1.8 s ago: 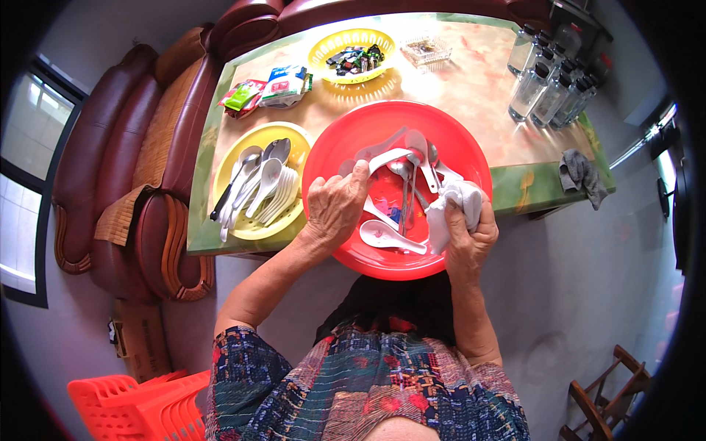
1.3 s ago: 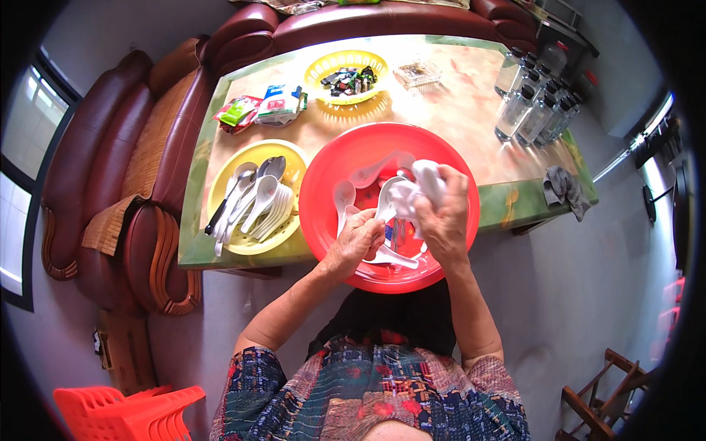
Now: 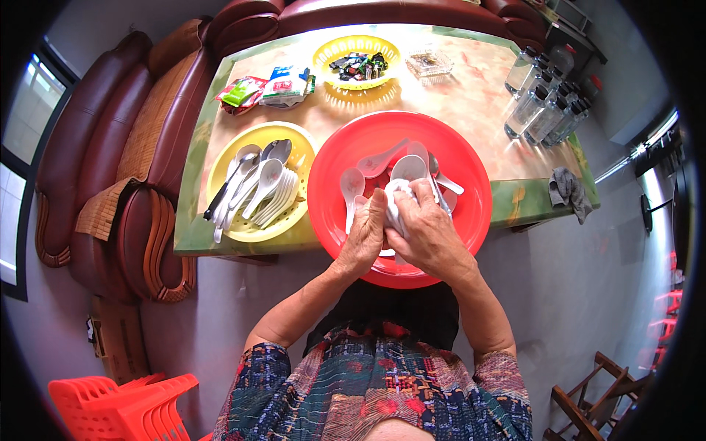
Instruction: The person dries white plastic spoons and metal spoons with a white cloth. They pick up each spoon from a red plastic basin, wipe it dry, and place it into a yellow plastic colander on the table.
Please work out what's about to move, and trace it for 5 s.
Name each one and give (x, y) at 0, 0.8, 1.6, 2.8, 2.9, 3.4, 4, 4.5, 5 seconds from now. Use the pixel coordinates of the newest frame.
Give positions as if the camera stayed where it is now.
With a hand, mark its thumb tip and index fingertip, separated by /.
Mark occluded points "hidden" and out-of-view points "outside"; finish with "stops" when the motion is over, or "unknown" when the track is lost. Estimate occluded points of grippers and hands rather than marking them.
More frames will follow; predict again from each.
white cloth: (397, 202) (419, 173) (443, 157) (406, 199) (399, 206) (423, 165) (430, 184) (423, 178) (383, 229)
white plastic soup spoon: (402, 182) (408, 199) (418, 206) (394, 172) (390, 172) (406, 187) (398, 188) (392, 188) (385, 186)
left hand: (378, 190)/(407, 206) (410, 212)/(416, 217) (405, 211)/(421, 229) (383, 185)/(396, 172) (377, 185)/(390, 171) (400, 200)/(411, 188) (400, 209)/(411, 203) (371, 179)/(403, 176) (358, 183)/(390, 183)
right hand: (393, 228)/(396, 195) (425, 192)/(428, 172) (441, 160)/(438, 149) (396, 207)/(405, 183) (389, 226)/(397, 198) (427, 189)/(434, 155) (432, 193)/(435, 170) (423, 183)/(431, 164) (390, 248)/(383, 223)

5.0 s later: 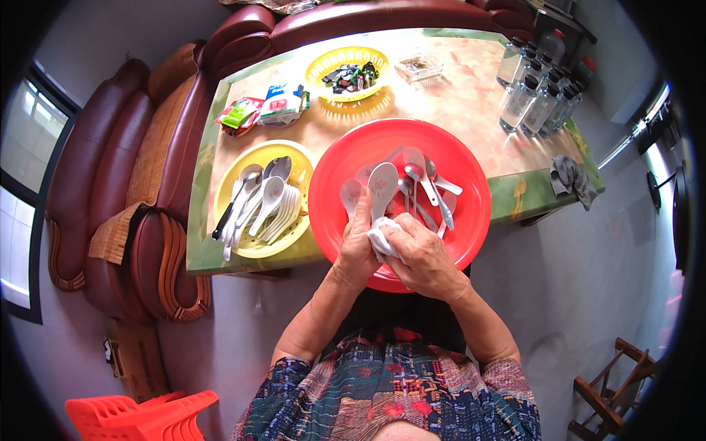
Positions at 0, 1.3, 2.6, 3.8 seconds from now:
white cloth: (383, 236) (414, 238) (454, 214) (469, 177)
white plastic soup spoon: (381, 194) (265, 184) (274, 199) (274, 199)
left hand: (355, 193)/(387, 190) (267, 185)/(264, 178) (381, 227)/(380, 210) (405, 204)/(416, 205)
right hand: (391, 254)/(382, 230) (408, 242)/(406, 227) (459, 205)/(453, 195) (464, 187)/(472, 168)

